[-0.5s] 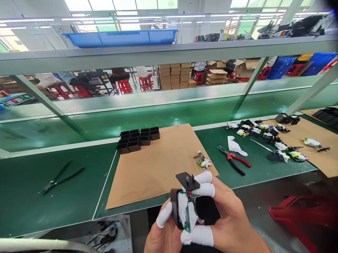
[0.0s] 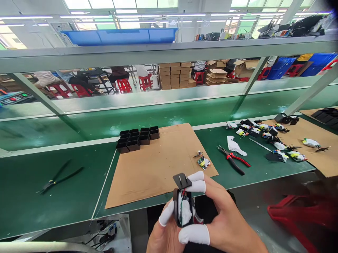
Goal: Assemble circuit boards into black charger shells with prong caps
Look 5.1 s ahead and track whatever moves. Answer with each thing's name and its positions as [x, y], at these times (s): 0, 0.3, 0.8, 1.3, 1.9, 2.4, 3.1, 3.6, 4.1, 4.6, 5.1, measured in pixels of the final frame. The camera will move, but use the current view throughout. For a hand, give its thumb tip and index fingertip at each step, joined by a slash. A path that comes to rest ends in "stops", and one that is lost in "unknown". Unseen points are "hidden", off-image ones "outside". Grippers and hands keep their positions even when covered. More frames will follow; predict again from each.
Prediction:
black charger shell: [177, 208] [178, 205] [180, 208] [180, 201] [192, 184] [184, 171] [179, 170] [178, 173] stops
circuit board with prong cap: [185, 209] [185, 205] [188, 209] [185, 196] [187, 168] [179, 166] [174, 166] [172, 170] hidden hidden hidden
left hand: [169, 205]/[180, 201] [175, 203]/[184, 199] [174, 204]/[181, 199] [175, 202]/[180, 194] [164, 200]/[166, 195] [160, 173]/[160, 173] [161, 175]/[161, 176] [168, 178]/[166, 164] [172, 172]/[173, 169] [177, 177]/[176, 178] [168, 170]/[169, 172]
right hand: [177, 233]/[182, 197] [177, 222]/[187, 187] [189, 221]/[194, 195] unknown

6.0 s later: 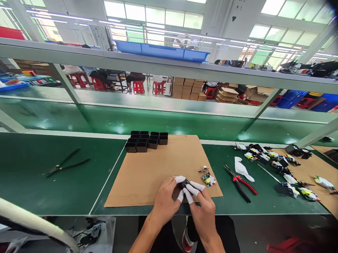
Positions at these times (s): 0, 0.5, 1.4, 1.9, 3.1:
black charger shell: [183, 185] [187, 183] [187, 186] [206, 199] [194, 187]
left hand: [179, 194]/[186, 182] [173, 186]/[174, 173] [172, 182]/[171, 174] stops
right hand: [191, 192]/[186, 186] [192, 194]/[186, 186] [187, 197]/[185, 189] [202, 202]/[203, 195] [200, 189]/[194, 184]

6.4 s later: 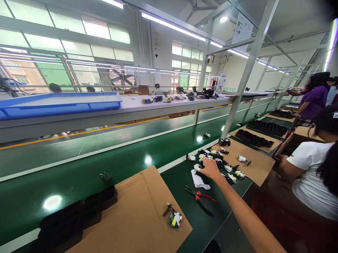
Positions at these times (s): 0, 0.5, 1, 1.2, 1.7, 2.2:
circuit board with prong cap: [200, 166] [192, 159] [158, 166] [130, 170] [118, 183] [119, 187]
black charger shell: hidden hidden [99, 203] [104, 200] [105, 193] [102, 204]
right hand: [199, 167]/[200, 162] [186, 155]/[187, 155] unknown

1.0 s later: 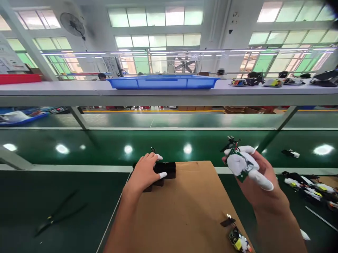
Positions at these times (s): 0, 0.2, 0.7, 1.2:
circuit board with prong cap: [249, 168] [224, 161] [206, 168] [206, 172]
black charger shell: [170, 170] [172, 170] [188, 169] [188, 181]
left hand: [163, 170]/[163, 162] [169, 175]/[171, 174] [192, 170]/[191, 164] [196, 187]/[197, 165]

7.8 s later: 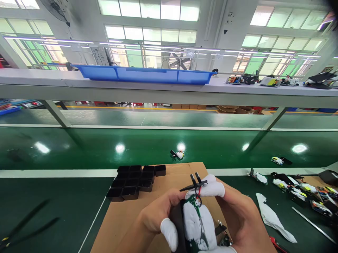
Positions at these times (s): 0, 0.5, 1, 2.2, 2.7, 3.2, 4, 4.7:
circuit board with prong cap: [199, 223] [200, 223] [200, 222] [166, 192] [107, 159] [121, 159] [164, 172] [174, 177]
black charger shell: [178, 226] [181, 227] [181, 225] [161, 215] [99, 172] [113, 173] [157, 185] [169, 190]
circuit board with prong cap: [178, 155] [178, 155] [178, 155] [178, 155] hidden hidden [225, 160] [222, 193]
left hand: [161, 249]/[202, 216] [165, 252]/[202, 214] [167, 247]/[204, 212] [160, 247]/[174, 189] [110, 169]/[116, 152] [123, 171]/[130, 152] [170, 194]/[169, 169] [178, 197]/[177, 173]
right hand: [204, 212]/[196, 184] outside/[195, 195] [194, 219]/[194, 201] [184, 179]/[175, 164] unknown

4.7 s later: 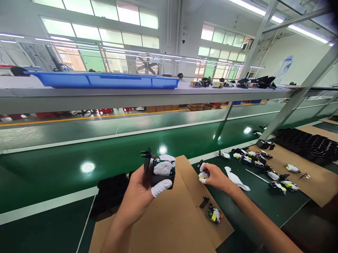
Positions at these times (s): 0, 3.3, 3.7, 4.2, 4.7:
circuit board with prong cap: [163, 167] [183, 210] stops
black charger shell: [161, 179] [167, 215] [166, 217] [169, 214] [171, 215]
circuit board with prong cap: [203, 176] [201, 163] stops
left hand: [169, 180]/[165, 164] [144, 241]/[165, 214] [147, 239]/[162, 214] [156, 237]/[173, 209] [173, 223]/[178, 206]

